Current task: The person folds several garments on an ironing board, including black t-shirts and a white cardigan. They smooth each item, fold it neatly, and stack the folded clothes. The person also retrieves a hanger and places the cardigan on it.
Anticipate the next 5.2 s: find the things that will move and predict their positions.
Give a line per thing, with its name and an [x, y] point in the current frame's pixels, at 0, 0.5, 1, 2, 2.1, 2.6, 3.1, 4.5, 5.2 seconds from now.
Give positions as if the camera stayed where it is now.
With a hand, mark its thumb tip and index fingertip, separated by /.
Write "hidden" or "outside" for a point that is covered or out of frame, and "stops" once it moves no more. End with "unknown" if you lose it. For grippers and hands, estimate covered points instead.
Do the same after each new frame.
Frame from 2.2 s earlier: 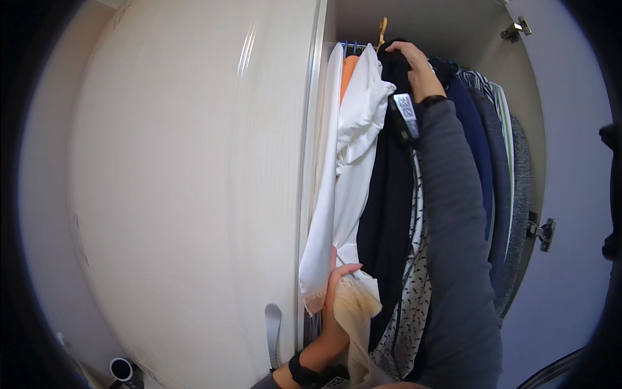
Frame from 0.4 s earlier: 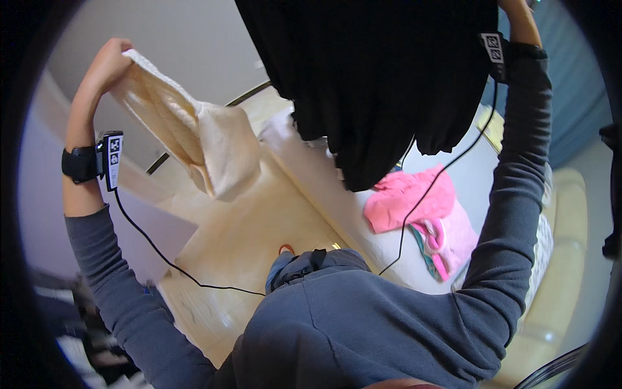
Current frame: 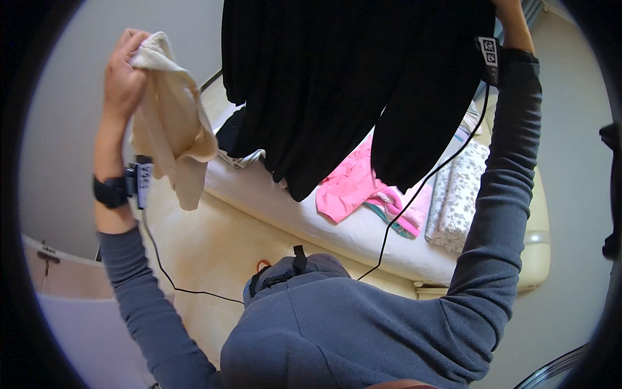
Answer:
black blouse on yellow hanger: [350, 73] [364, 186] [361, 200] [328, 217] [325, 218] [350, 197] stops
cream knitted cardigan vest: [173, 122] [260, 229] [260, 246] [258, 219] [262, 219] [255, 234] [253, 234] [312, 201] [312, 206]
left hand: [148, 47]/[153, 36] [240, 147]/[232, 124] [262, 203]/[269, 204] [250, 181]/[250, 177] [253, 185]/[253, 182] [230, 220]/[228, 213] [224, 227]/[221, 221] [305, 164]/[302, 157] [302, 224]/[300, 222]

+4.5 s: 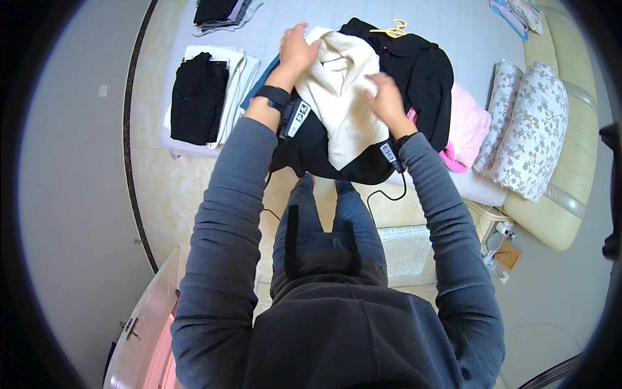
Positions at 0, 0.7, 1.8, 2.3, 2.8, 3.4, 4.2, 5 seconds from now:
black blouse on yellow hanger: [398, 83] [398, 83] [398, 83] [396, 86] [391, 83] [393, 95] [418, 286] [460, 257]
cream knitted cardigan vest: [340, 92] [340, 84] [341, 79] [349, 84] [346, 77] [319, 166] [316, 347] [374, 276]
left hand: [317, 39]/[308, 29] [331, 113]/[328, 110] [332, 102]/[329, 102] [331, 65]/[311, 45] [314, 46]/[313, 41] [232, 163]/[238, 153] [512, 377]/[523, 377] [371, 281]/[380, 297]
right hand: [371, 90]/[370, 73] [339, 113]/[339, 110] [348, 111]/[348, 110] [416, 43]/[424, 41] [415, 34]/[421, 33] [509, 73]/[511, 71] [541, 304]/[545, 265] [557, 268]/[561, 244]

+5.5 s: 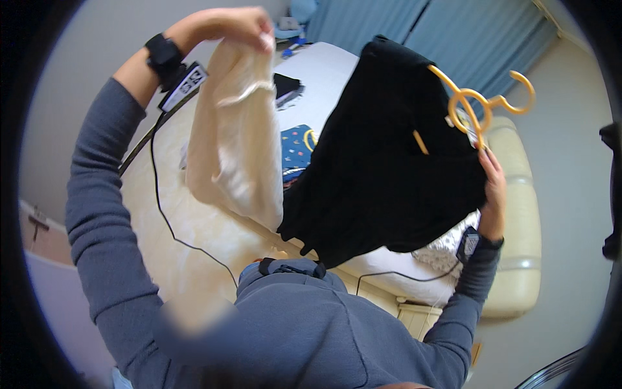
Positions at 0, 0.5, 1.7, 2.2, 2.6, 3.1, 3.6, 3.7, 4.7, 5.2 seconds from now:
black blouse on yellow hanger: [389, 165] [347, 144] [418, 202] [421, 236] [382, 214] [268, 217] [291, 145] [305, 145] [267, 208] [250, 223]
cream knitted cardigan vest: [238, 136] [233, 106] [407, 114] [351, 158] [286, 152] [308, 141] [203, 132] [228, 121] [259, 107] [246, 129]
left hand: [264, 52]/[262, 46] outside [401, 184]/[412, 172] [363, 83]/[367, 65] [292, 59]/[298, 44] [134, 89]/[139, 78] [160, 34]/[162, 21] [201, 20]/[194, 10] outside unknown
right hand: [482, 153]/[476, 142] [482, 150]/[471, 135] [488, 149]/[482, 137] [494, 204]/[481, 165] [336, 195]/[328, 175] [373, 133]/[372, 120] [389, 65]/[394, 71] [378, 54]/[387, 59] [356, 1]/outside unknown

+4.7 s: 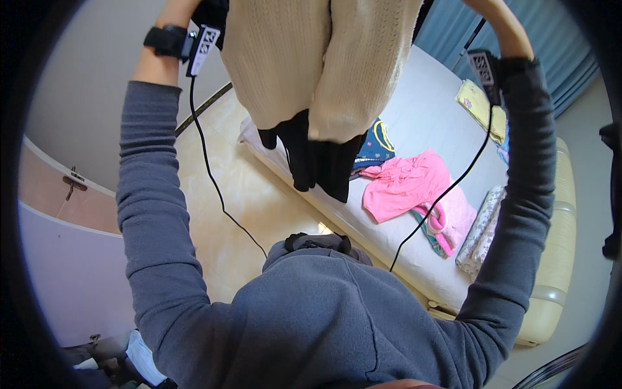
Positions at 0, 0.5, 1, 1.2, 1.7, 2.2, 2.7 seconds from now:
black blouse on yellow hanger: [321, 160] [300, 174] [278, 189] [249, 163] [299, 172] [321, 36] [242, 78]
cream knitted cardigan vest: [321, 58] [306, 75] [290, 96] [190, 148] [215, 148] [313, 51] [214, 93]

